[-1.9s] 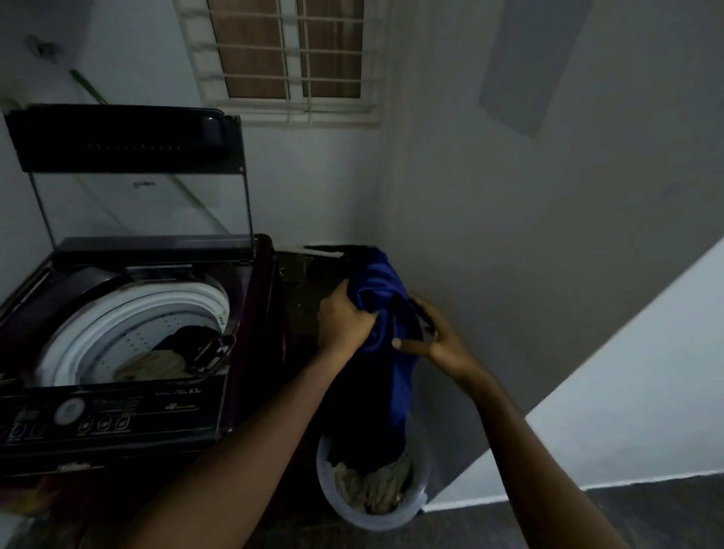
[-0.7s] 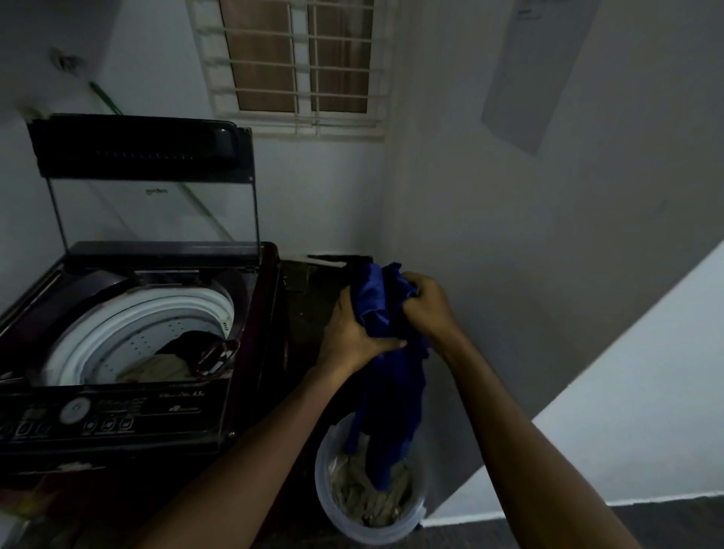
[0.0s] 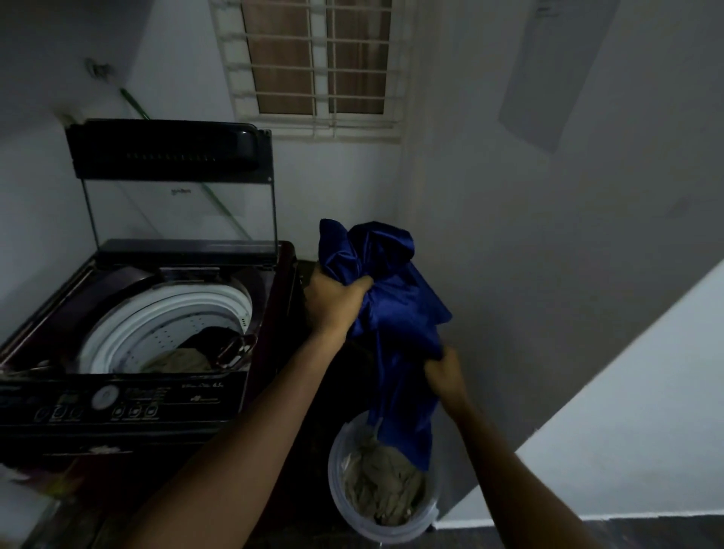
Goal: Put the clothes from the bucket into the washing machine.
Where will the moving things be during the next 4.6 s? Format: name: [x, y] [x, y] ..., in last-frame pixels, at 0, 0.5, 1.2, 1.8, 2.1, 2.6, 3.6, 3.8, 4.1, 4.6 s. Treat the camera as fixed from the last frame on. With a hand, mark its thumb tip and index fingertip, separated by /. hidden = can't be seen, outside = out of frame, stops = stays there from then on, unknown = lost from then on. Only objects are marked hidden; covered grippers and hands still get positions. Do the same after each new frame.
blue satin cloth: [394, 317] [365, 278] [177, 261] [205, 337] [177, 351] stops
large beige cloth: [382, 483] [382, 483] [382, 483] [382, 483] [382, 483] [382, 483] [382, 483] [377, 471] [374, 462] [394, 417]
left hand: [373, 278]/[343, 266] [351, 275]/[324, 254] [135, 254]/[124, 235] [162, 323]/[163, 294] [192, 320]/[200, 293] [321, 351]/[317, 325] [369, 472]/[369, 455] [365, 474]/[367, 456] [371, 469]/[370, 452] [389, 394]/[392, 396]
right hand: [427, 360]/[419, 347] [391, 269]/[386, 245] [165, 252]/[163, 229] [182, 319]/[194, 299] [216, 307]/[222, 297] [342, 356]/[347, 336] [386, 479]/[391, 466] [383, 482]/[389, 471] [391, 455]/[388, 450] [411, 388]/[406, 384]

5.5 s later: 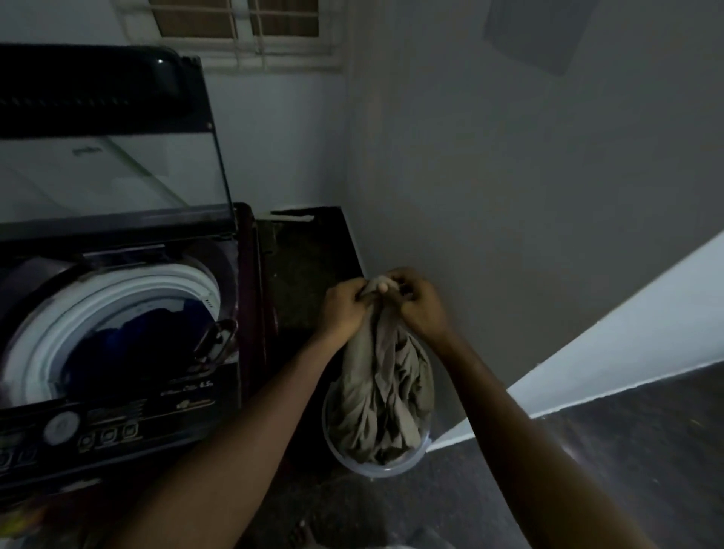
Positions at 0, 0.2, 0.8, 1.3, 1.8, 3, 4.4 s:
large beige cloth: [382, 374] [375, 369] [436, 355] [401, 325] [416, 309] [390, 280] [409, 285]
left hand: [373, 292]/[374, 298] [370, 281]/[380, 277] [398, 330]/[375, 266] [384, 252]/[366, 236] [364, 263]/[339, 208] [346, 203]/[290, 196] [402, 240]/[338, 194]
right hand: [379, 285]/[381, 283] [374, 346]/[387, 312] [433, 283]/[422, 266] [416, 311]/[430, 251] [422, 263]/[417, 255] [410, 288]/[404, 286] [414, 219]/[389, 213]

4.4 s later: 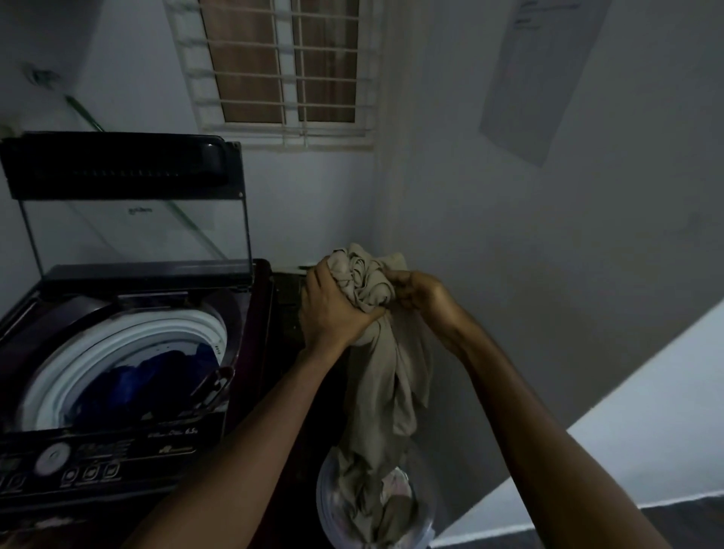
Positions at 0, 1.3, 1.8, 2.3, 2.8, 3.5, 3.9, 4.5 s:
large beige cloth: [382, 351] [338, 339] [302, 351] [320, 329] [321, 311] [101, 260] [80, 292] [161, 361]
left hand: [388, 306]/[333, 261] [323, 324]/[264, 249] [284, 306]/[236, 259] [280, 275]/[232, 244] [237, 252]/[196, 239] outside outside [119, 342]/[101, 317]
right hand: [398, 287]/[378, 280] [317, 287]/[311, 279] [265, 300]/[268, 292] [300, 285]/[288, 258] [355, 320]/[365, 321] [19, 206]/[34, 204] [1, 235]/outside [123, 332]/[143, 305]

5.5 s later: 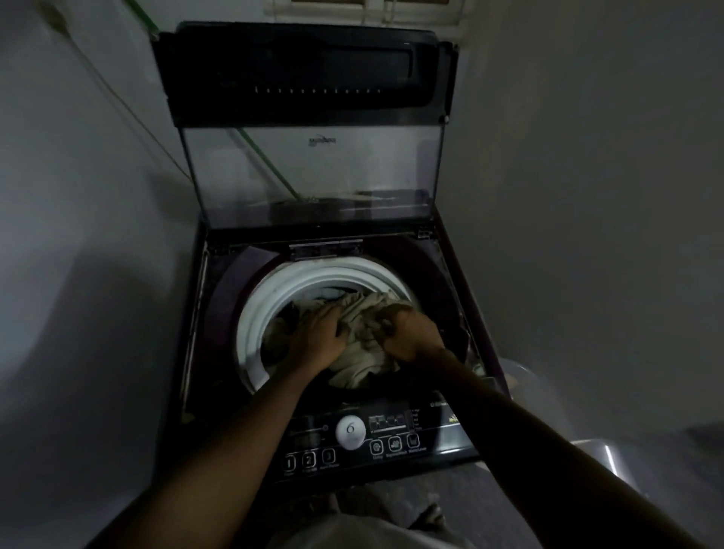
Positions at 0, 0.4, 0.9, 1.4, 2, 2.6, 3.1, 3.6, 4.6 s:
large beige cloth: [356, 340] [333, 335] stops
pink and white patterned cloth: [487, 422] [487, 422] [487, 422] [487, 422] [487, 422] [497, 420] [577, 421] [622, 405] [632, 389]
left hand: [344, 325]/[342, 312] [447, 333]/[442, 316] [600, 418]/[591, 386] [598, 424]/[590, 398] [515, 425]/[506, 402] [509, 430]/[496, 410] [589, 392]/[580, 386] [717, 350]/[690, 337] [684, 310]/[657, 297]
right hand: [371, 330]/[374, 318] [481, 330]/[477, 325] [633, 406]/[625, 400] [647, 418]/[636, 409] [531, 438]/[526, 425] [519, 423]/[517, 421] [613, 385]/[613, 387] [651, 413]/[644, 371] outside

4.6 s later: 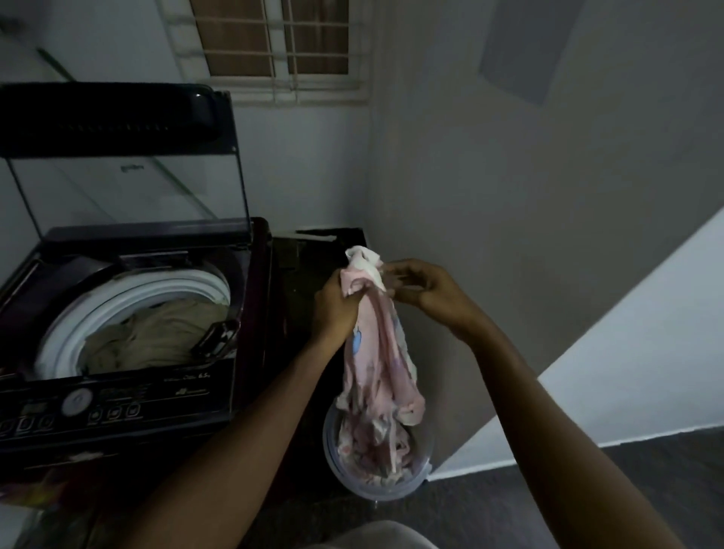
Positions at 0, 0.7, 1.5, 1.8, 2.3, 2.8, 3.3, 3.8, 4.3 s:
pink and white patterned cloth: [377, 368] [394, 352] [363, 319] [379, 328] [373, 339] [375, 311] [389, 337] [365, 321] [363, 288]
left hand: [365, 283]/[355, 275] [335, 307]/[332, 282] [348, 253]/[335, 252] [314, 284]/[299, 262] [383, 314]/[318, 257] [359, 255]/[326, 227] [362, 306]/[344, 246] [360, 259]/[317, 226] [332, 221]/[313, 211]
right hand: [389, 298]/[385, 275] [411, 288]/[415, 296] [360, 341]/[391, 304] [412, 303]/[411, 295] [368, 275]/[362, 278] [361, 345]/[389, 309] [402, 262]/[388, 258] [376, 265]/[368, 243] [379, 327]/[387, 308]

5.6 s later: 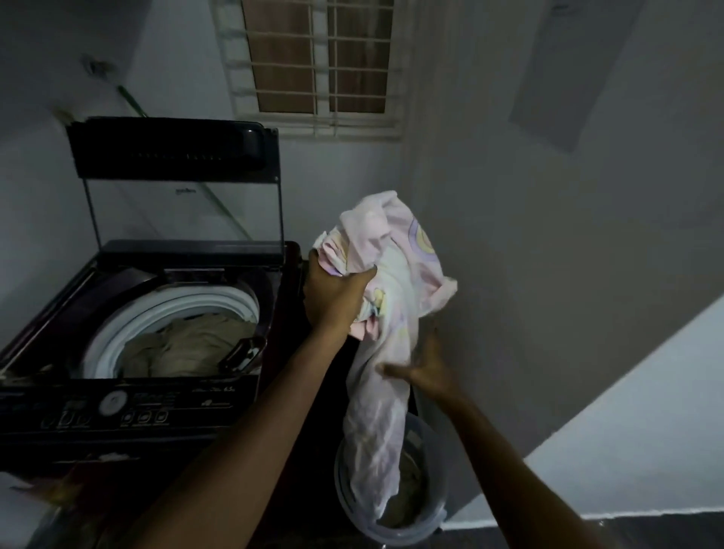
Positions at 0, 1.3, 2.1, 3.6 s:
pink and white patterned cloth: [385, 311] [374, 322] [363, 268] [124, 292]
left hand: [375, 268]/[334, 242] [370, 276]/[324, 252] [329, 268]/[282, 233] [126, 296]/[104, 271]
right hand: [378, 364]/[417, 314] [405, 303]/[411, 282] [348, 216]/[339, 218] [135, 272]/[162, 254]

